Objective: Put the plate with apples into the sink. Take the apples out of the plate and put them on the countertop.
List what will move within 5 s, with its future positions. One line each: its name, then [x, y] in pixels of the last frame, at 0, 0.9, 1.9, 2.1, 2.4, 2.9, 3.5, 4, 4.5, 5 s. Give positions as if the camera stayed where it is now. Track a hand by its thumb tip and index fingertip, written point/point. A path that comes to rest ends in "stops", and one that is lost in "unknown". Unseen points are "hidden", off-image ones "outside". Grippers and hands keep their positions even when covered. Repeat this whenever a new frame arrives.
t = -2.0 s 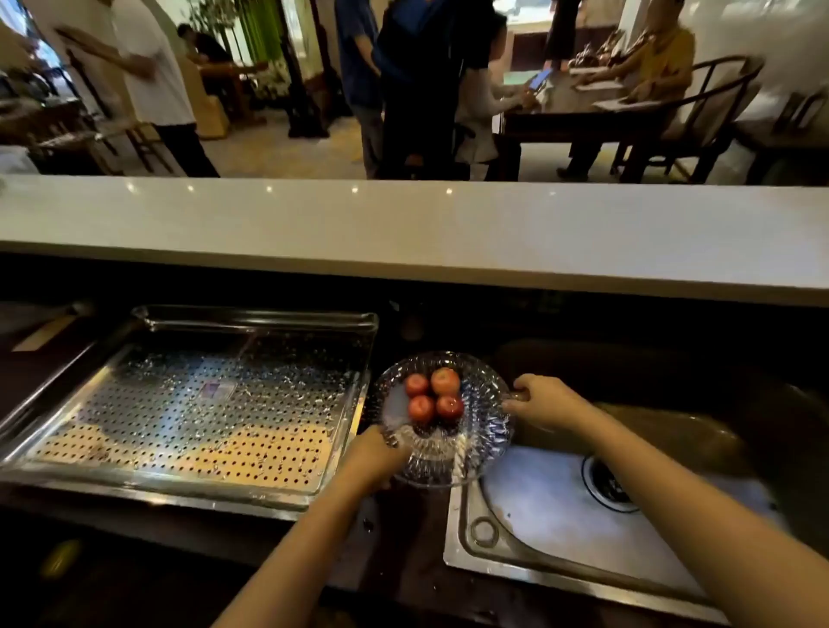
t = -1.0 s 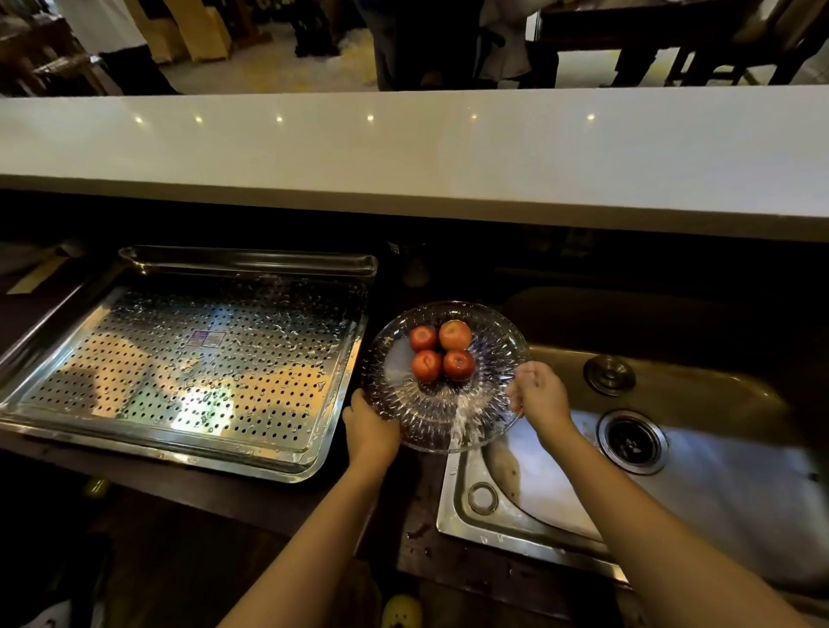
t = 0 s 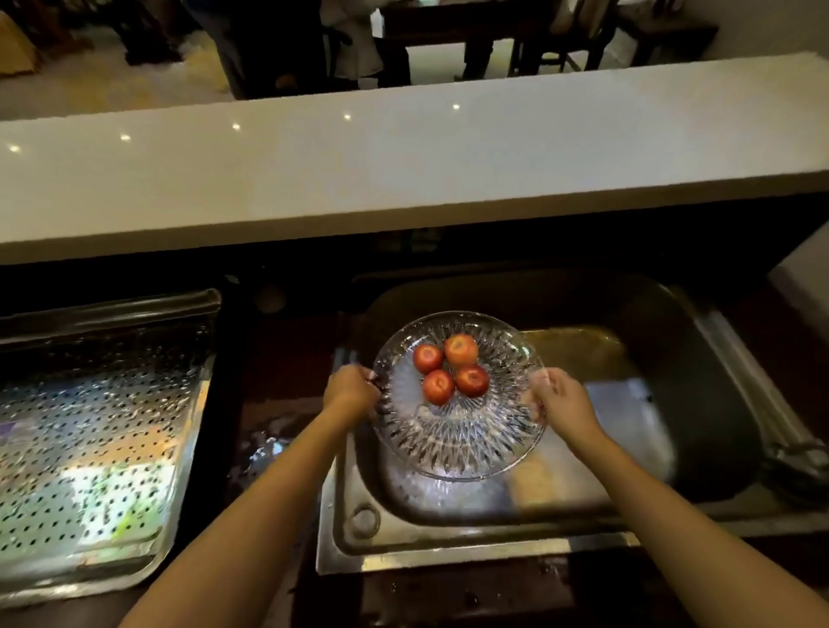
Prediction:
clear patterned glass plate: [460, 395] [501, 435] stops
small red apple: [427, 359] [427, 359] [427, 359] [427, 359] [427, 359] [427, 359] [427, 359] [473, 403] [478, 408] [427, 386]
orange-red apple: [461, 350] [461, 350] [461, 350] [461, 350] [461, 350] hidden hidden [497, 398] [502, 400] [454, 372]
red apple: [438, 387] [438, 387] [489, 422] [466, 399] [378, 360] [288, 395] stops
dark red apple: [471, 381] [471, 381] [512, 416] [491, 389] [406, 342] [306, 366] stops
left hand: [372, 393]/[378, 381] [432, 429]/[426, 422] [493, 438]/[477, 403] [471, 420]/[460, 391] [391, 379]/[372, 352] [309, 406]/[281, 387] [302, 402]/[268, 374] [468, 399]/[455, 370] [479, 423]/[474, 392] [436, 399]/[418, 368]
right hand: [533, 375]/[524, 387] [561, 420]/[569, 428] [504, 434]/[505, 406] [488, 409]/[485, 379] [405, 361]/[400, 329] [307, 381]/[299, 348] [335, 371]/[323, 333] [495, 394]/[500, 366] [503, 418]/[499, 387] [454, 393]/[453, 359]

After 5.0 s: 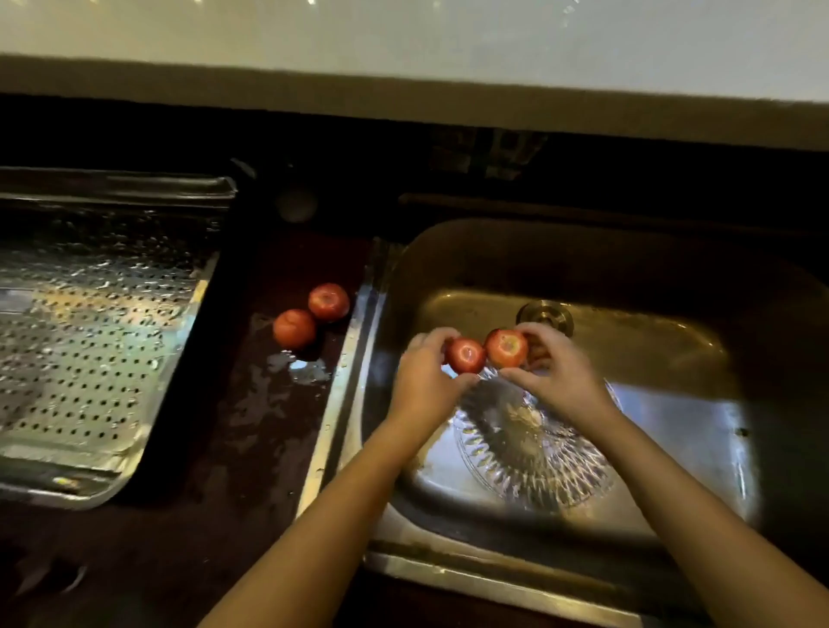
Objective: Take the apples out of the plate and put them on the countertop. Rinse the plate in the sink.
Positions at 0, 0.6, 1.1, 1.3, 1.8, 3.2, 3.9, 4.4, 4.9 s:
clear patterned glass plate: [534, 427] [534, 427] [534, 427] [534, 427] [537, 426] [755, 395] [815, 388] outside outside
small red apple: [466, 356] [272, 385] [271, 390] [264, 392] [264, 392] [264, 392] [264, 392] [264, 392] hidden
orange-red apple: [506, 348] [312, 360] stops
left hand: [474, 375]/[460, 332] [288, 405]/[256, 368] [293, 408]/[256, 369] [276, 407]/[236, 351] [487, 390]/[455, 366] [613, 312]/[620, 319] [658, 310]/[662, 319] [673, 297]/[678, 307] [823, 388]/[822, 327]
right hand: [499, 374]/[508, 330] [305, 388]/[310, 338] [305, 389]/[316, 334] [324, 394]/[334, 332] [596, 440]/[615, 432] outside outside outside outside

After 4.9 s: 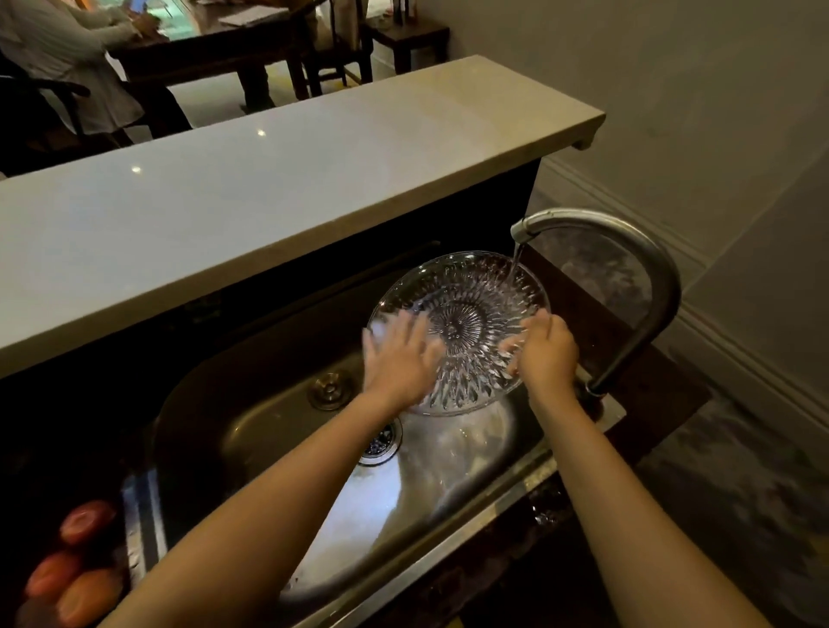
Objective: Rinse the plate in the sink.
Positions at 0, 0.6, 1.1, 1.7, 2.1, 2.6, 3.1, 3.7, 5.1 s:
clear patterned glass plate: [459, 333] [471, 335] [465, 338] [447, 338] [484, 331] [487, 328] [476, 339] [455, 344] [475, 347]
left hand: [438, 340]/[423, 306] [444, 320]/[437, 292] [506, 314]/[505, 284] [531, 317]/[529, 281] [483, 367]/[478, 327] [460, 333]/[447, 300] [430, 295]/[409, 288] [454, 423]/[458, 363] [456, 266]/[454, 271]
right hand: [543, 310]/[521, 323] [559, 313]/[536, 327] [553, 311]/[528, 325] [548, 308]/[522, 317] [573, 296]/[544, 311] [580, 294]/[549, 312] [570, 313]/[536, 329] [540, 296]/[513, 320] [563, 293]/[546, 319]

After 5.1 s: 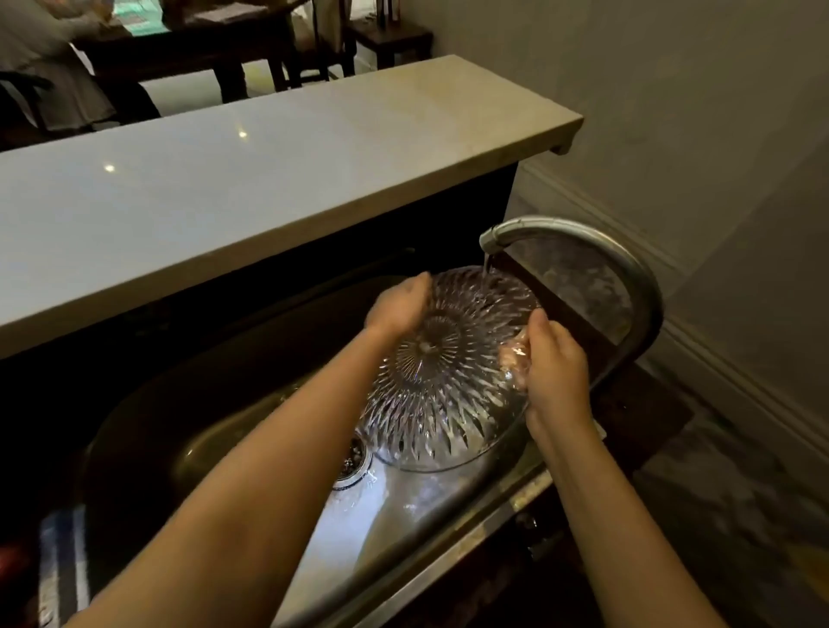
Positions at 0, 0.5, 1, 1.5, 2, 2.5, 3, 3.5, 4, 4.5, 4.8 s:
clear patterned glass plate: [443, 365] [445, 370] [399, 374] [418, 354] [437, 339] [440, 346] [409, 352] [429, 357] [406, 365] [399, 380] [366, 430]
metal faucet handle: hidden hidden [533, 389] hidden hidden hidden hidden hidden [549, 408] [552, 421] [548, 419]
left hand: [425, 276]/[425, 281] [458, 264]/[463, 274] [338, 369]/[359, 368] [349, 362]/[329, 353] [459, 290]/[449, 256] [445, 290]/[436, 256] [342, 355]/[360, 346] [363, 364]/[331, 339] [318, 366]/[334, 362] [319, 398]/[329, 386] [289, 471]/[311, 466]
right hand: [537, 309]/[518, 337] [511, 301]/[492, 329] [415, 395]/[431, 404] [499, 332]/[481, 334] [536, 314]/[510, 316] [538, 318]/[512, 322] [496, 333]/[479, 336] [515, 329]/[498, 336] [533, 379]/[525, 381] [532, 394]/[523, 387] [510, 377]/[513, 359]

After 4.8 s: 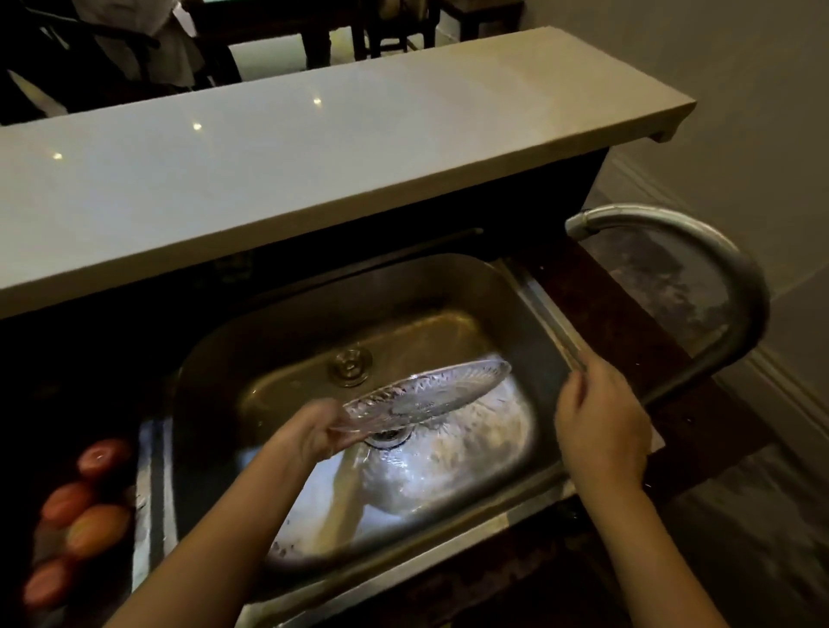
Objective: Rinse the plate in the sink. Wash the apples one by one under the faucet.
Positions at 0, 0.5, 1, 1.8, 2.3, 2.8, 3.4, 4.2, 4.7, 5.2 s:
clear patterned glass plate: [417, 398] [343, 460] [340, 475] [352, 485] stops
dark red apple: [104, 458] [104, 458] [104, 458] [104, 458] [112, 448] [160, 345] [483, 331] [539, 291] [548, 296] [572, 294]
metal faucet handle: [606, 418] [600, 414] hidden hidden hidden hidden [609, 400] [600, 406] [600, 407] hidden
left hand: [342, 423]/[362, 422] [264, 498]/[278, 484] [267, 490]/[269, 495] [202, 607]/[199, 555] [198, 595]/[196, 536] [110, 339]/[150, 315] [464, 309]/[495, 314] [522, 271]/[549, 275] [534, 273]/[559, 280] [571, 265]/[587, 287]
right hand: [575, 368]/[579, 351] [422, 428]/[418, 431] [396, 425]/[402, 426] [218, 429]/[215, 397] [116, 468]/[101, 428] [165, 380]/[144, 319] [573, 363]/[590, 346] [594, 371]/[581, 378] [593, 370]/[583, 380] [592, 338]/[603, 338]

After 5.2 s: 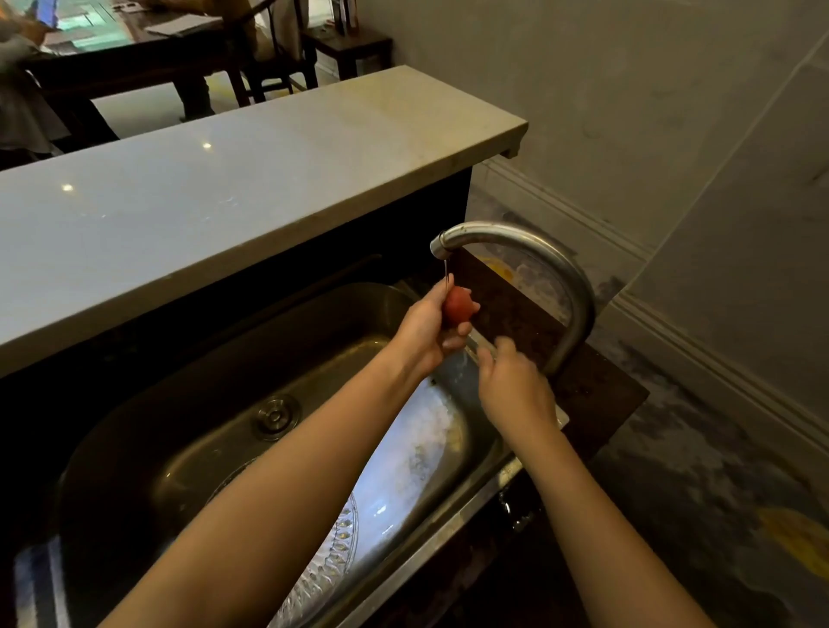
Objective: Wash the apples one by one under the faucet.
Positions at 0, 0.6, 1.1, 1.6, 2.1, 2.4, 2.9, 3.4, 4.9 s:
dark red apple: [457, 306] [451, 310] [435, 298] [460, 307] [442, 320] [440, 319] [452, 298] [446, 311] [445, 311]
left hand: [451, 280]/[468, 297] [449, 268]/[469, 285] [439, 262]/[458, 273] [459, 275]/[468, 287] [433, 281]/[453, 317] [427, 290]/[441, 320] [434, 274]/[452, 308] [435, 280]/[448, 286] [469, 295]/[468, 305]
right hand: [483, 342]/[495, 338] [461, 266]/[445, 273] [439, 266]/[425, 275] [458, 273]/[440, 287] [446, 282]/[434, 302] [443, 289]/[440, 313] [463, 279]/[446, 286] [450, 280]/[435, 286] [498, 376]/[489, 378]

